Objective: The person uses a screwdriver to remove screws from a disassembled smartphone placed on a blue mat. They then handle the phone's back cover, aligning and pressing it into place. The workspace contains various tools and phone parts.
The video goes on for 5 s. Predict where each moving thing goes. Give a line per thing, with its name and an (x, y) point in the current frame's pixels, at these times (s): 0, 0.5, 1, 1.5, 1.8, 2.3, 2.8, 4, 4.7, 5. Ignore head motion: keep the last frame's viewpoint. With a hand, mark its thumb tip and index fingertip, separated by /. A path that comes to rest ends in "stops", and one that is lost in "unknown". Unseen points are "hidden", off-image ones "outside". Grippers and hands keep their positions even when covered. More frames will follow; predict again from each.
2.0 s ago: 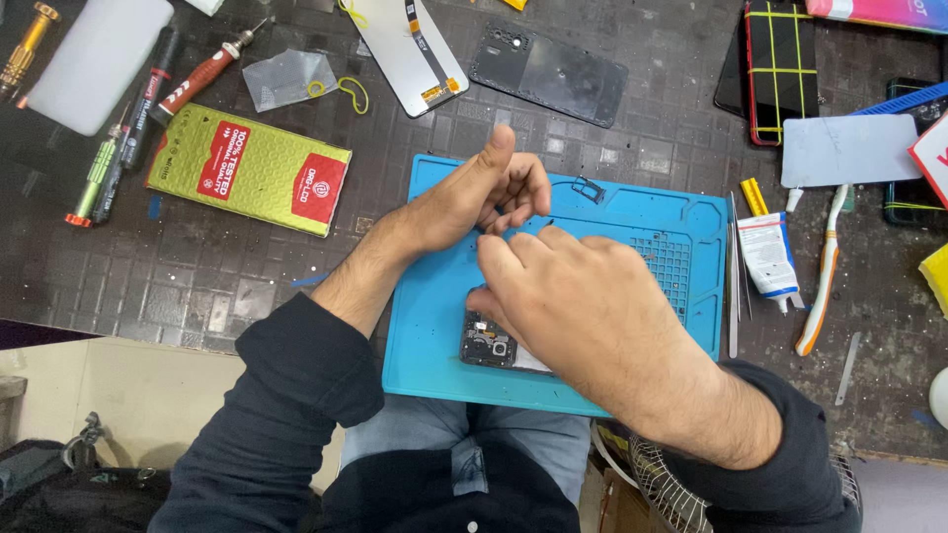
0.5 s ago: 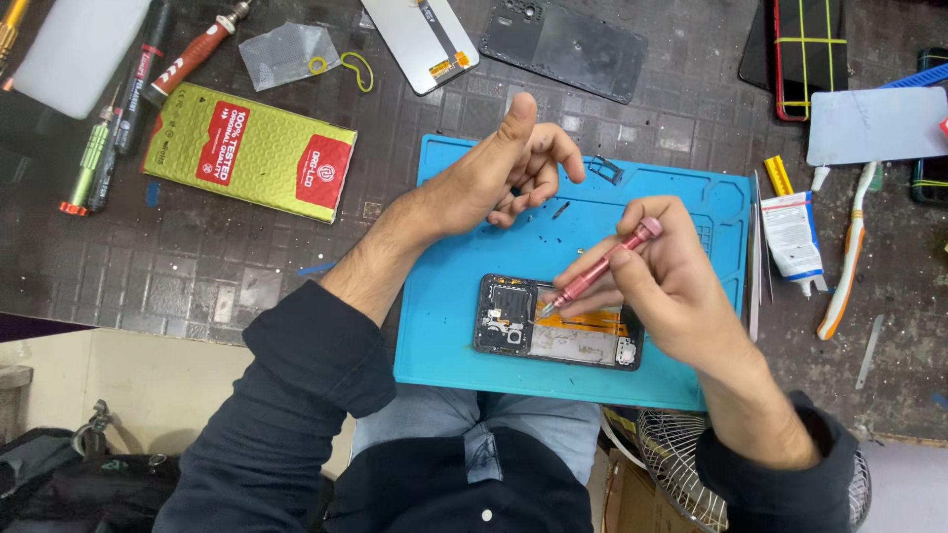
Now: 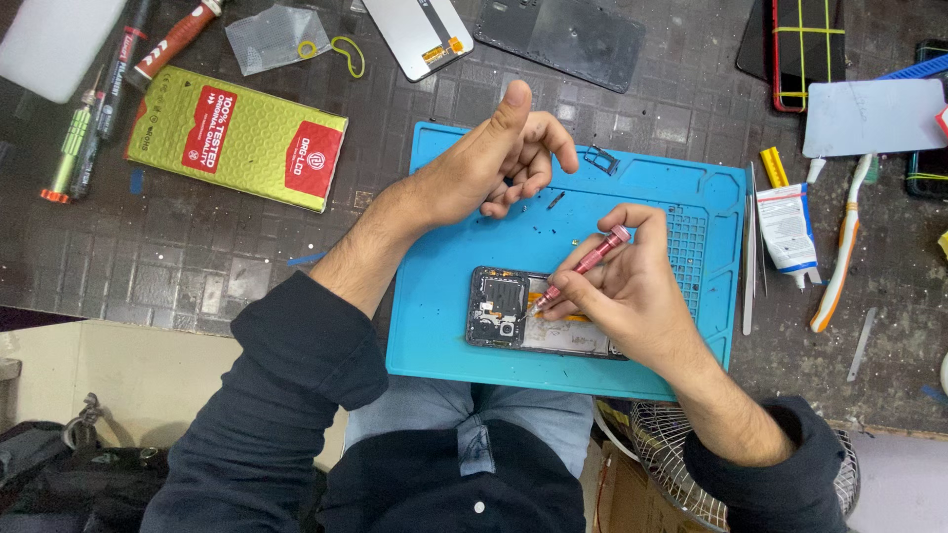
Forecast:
pink precision screwdriver: (581, 266) (586, 267) (586, 269) (577, 311) hidden hidden hidden hidden (538, 325) (552, 317)
right hand: (565, 274)/(600, 230) (566, 271)/(604, 232) (564, 271)/(603, 234) (541, 318)/(581, 269) (525, 367)/(517, 329) (534, 355)/(557, 322) (529, 356)/(557, 314) (547, 347)/(581, 330) (539, 341)/(582, 319) (552, 338)/(608, 316)

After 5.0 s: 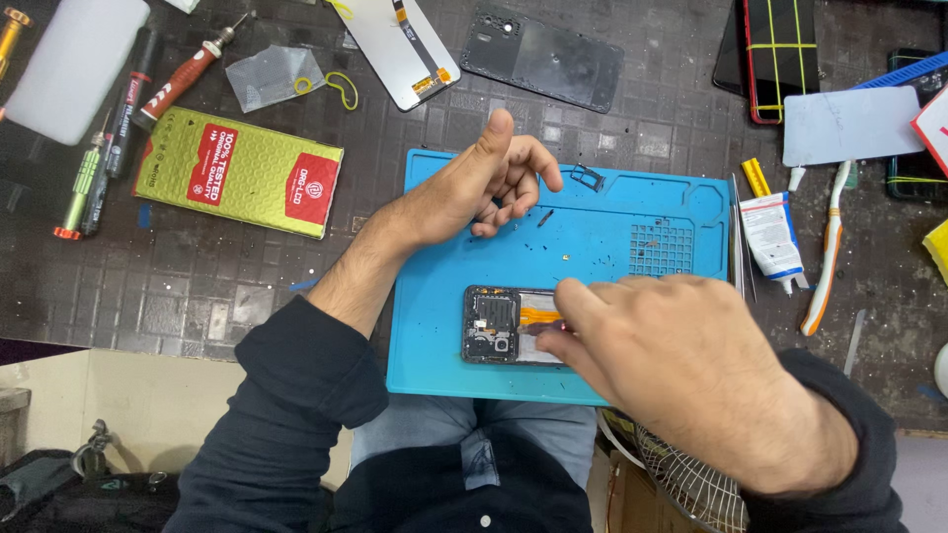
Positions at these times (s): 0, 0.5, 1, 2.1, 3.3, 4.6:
pink precision screwdriver: (545, 327) (658, 182) (615, 204) (694, 281) (686, 284) (667, 290)
left hand: (491, 118)/(549, 187) (538, 180)/(532, 177) (541, 191)/(530, 188) (553, 211)/(540, 195) (548, 224)/(537, 201) (543, 225)/(540, 196)
right hand: (545, 347)/(597, 324) (675, 164)/(675, 154) (612, 202)/(617, 187) (680, 280)/(738, 240) (665, 284)/(730, 246) (644, 296)/(696, 289)

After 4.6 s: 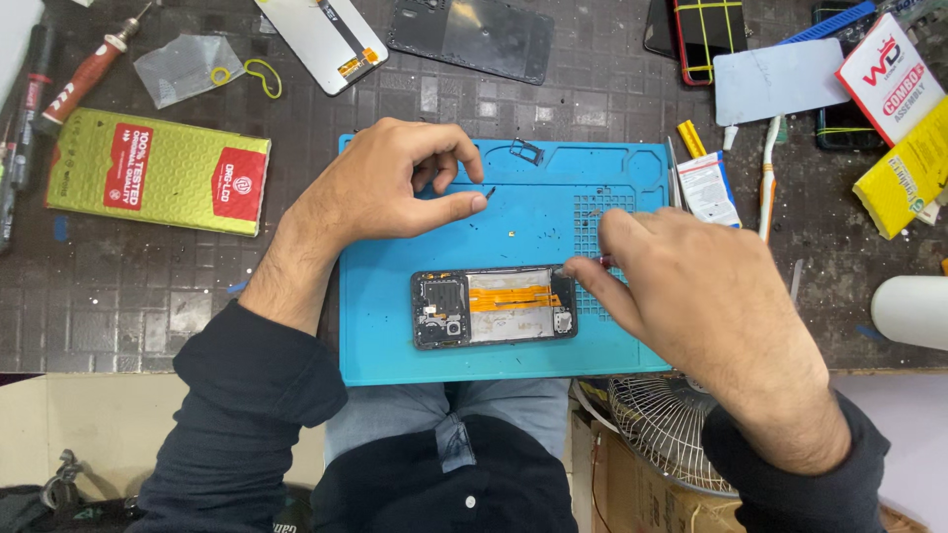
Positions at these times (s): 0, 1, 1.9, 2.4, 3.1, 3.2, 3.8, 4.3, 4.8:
pink precision screwdriver: (604, 262) (607, 267) (605, 266) (607, 271) (706, 260) (693, 259) (677, 308) (614, 285) (614, 283)
left hand: (479, 210)/(473, 180) (463, 186)/(458, 174) (466, 213)/(462, 200) (465, 224)/(472, 207) (475, 224)/(473, 216) (480, 219)/(480, 205) (522, 223)/(503, 262) (531, 239)/(514, 261) (528, 238)/(511, 262)
right hand: (583, 270)/(632, 258) (585, 274)/(646, 276) (582, 273)/(642, 278) (577, 280)/(639, 280) (733, 273)/(726, 264) (710, 269)/(711, 262) (631, 286)/(742, 303) (562, 274)/(662, 276) (561, 270)/(658, 269)

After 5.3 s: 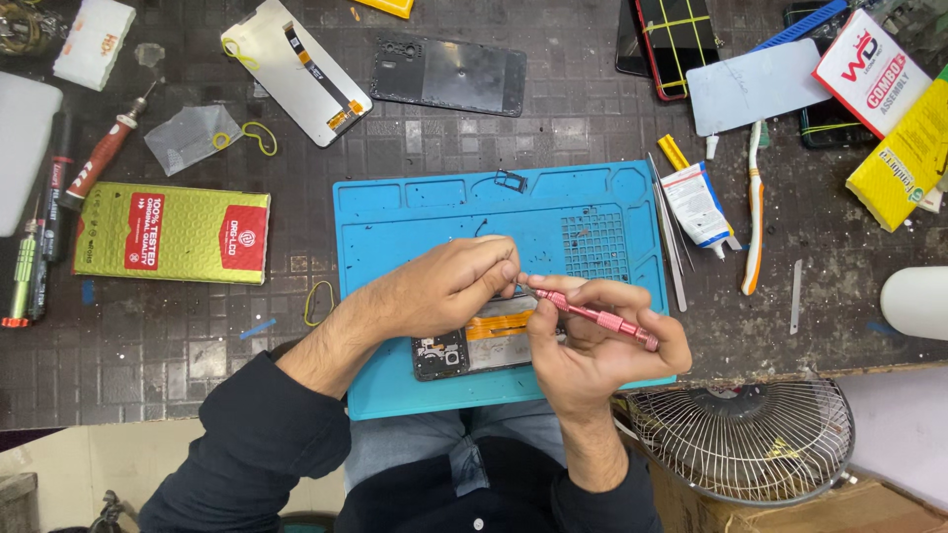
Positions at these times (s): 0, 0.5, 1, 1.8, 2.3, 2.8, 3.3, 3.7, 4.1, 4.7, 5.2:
pink precision screwdriver: (592, 314) (614, 307) (616, 365) (589, 365) (589, 358) (589, 352) (587, 362) (602, 358) (599, 362) (595, 355) (579, 158)
left hand: (514, 264)/(503, 287) (503, 247)/(514, 302) (500, 255)/(522, 291) (498, 263)/(520, 291) (495, 272)/(517, 293) (498, 272)/(519, 293) (497, 278)/(520, 295) (497, 278)/(521, 295) (513, 290)/(524, 291) (489, 323)/(520, 304) (427, 216)/(432, 206)
right hand: (541, 296)/(623, 307) (577, 306)/(708, 280) (584, 366)/(672, 364) (561, 367)/(579, 341) (572, 361)/(623, 355) (589, 366)/(622, 343) (589, 377)/(620, 359) (587, 367)/(635, 358) (577, 365)/(630, 372) (582, 369)/(622, 350) (614, 133)/(606, 131)

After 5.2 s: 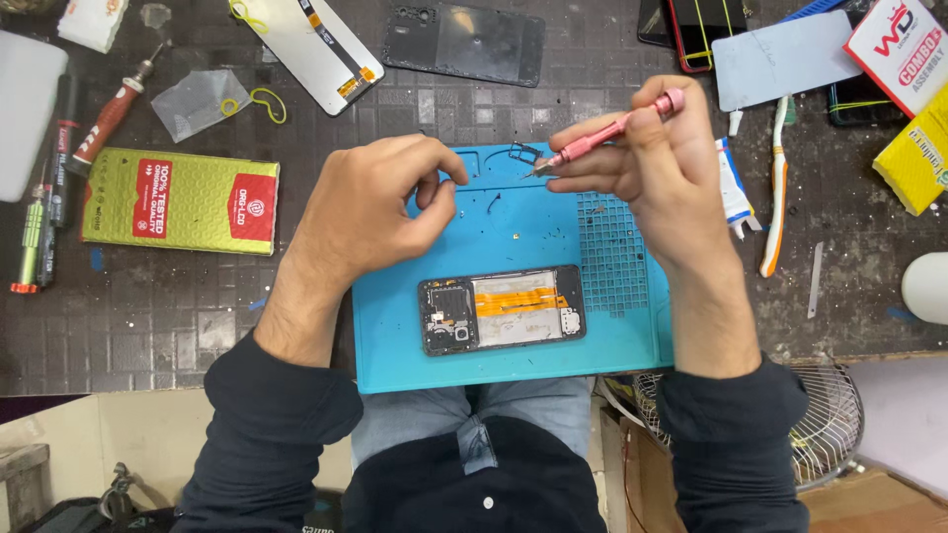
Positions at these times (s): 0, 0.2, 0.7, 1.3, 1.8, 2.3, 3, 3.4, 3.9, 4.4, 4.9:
pink precision screwdriver: (607, 133) (595, 138) (627, 131) (505, 284) (495, 277) (668, 237) (613, 192) (611, 197) (601, 226) (588, 233) (476, 282)
left hand: (446, 191)/(453, 180) (435, 191)/(446, 174) (451, 226)/(455, 213) (459, 176)/(449, 178) (459, 171)/(454, 220) (511, 212)/(488, 258) (511, 204)/(502, 255) (514, 206)/(566, 197) (512, 202)/(508, 250) (420, 154)/(513, 226) (356, 122)/(462, 183)
right hand: (648, 107)/(638, 105) (626, 113)/(619, 103) (655, 103)/(653, 93) (498, 341)/(508, 281) (514, 374)/(507, 282) (608, 217)/(622, 201) (584, 202)/(663, 136) (579, 205)/(663, 143) (545, 240)/(645, 195) (539, 258)/(657, 174) (465, 309)/(477, 246)

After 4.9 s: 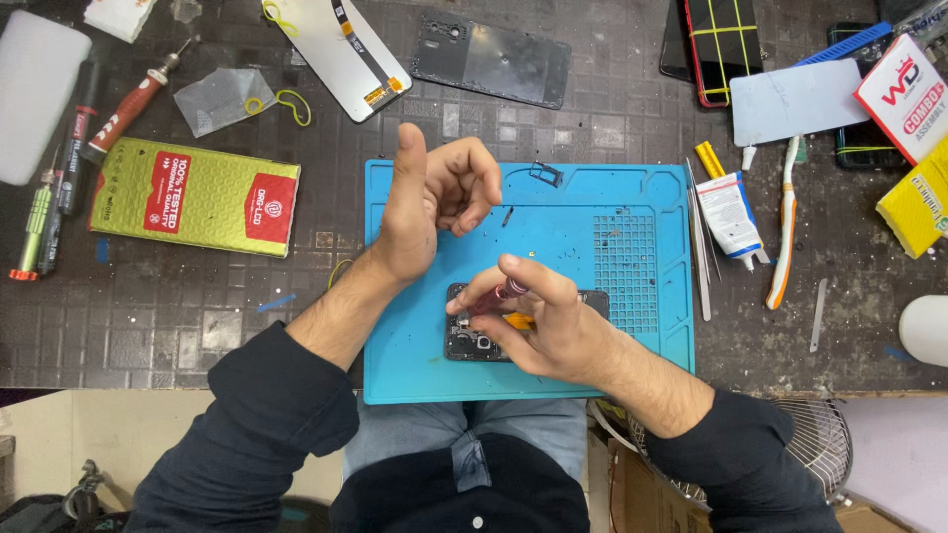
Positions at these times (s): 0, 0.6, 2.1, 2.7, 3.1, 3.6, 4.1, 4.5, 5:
pink precision screwdriver: (493, 298) (484, 309) hidden hidden hidden (528, 223) (602, 180) (607, 175) (614, 150)
left hand: (392, 134)/(484, 200) (403, 136)/(486, 204) (387, 134)/(472, 196) (380, 129)/(466, 192) (387, 134)/(469, 194) (489, 173)/(478, 188) (476, 245)/(478, 222) (479, 243)/(477, 232) (497, 204)/(501, 224)
right hand: (477, 324)/(501, 263) (470, 328)/(476, 277) (483, 324)/(484, 304) (450, 324)/(503, 310) (435, 325)/(488, 307) (543, 236)/(551, 203) (618, 153)/(613, 150) (628, 143)/(616, 141) (583, 175)/(651, 79)

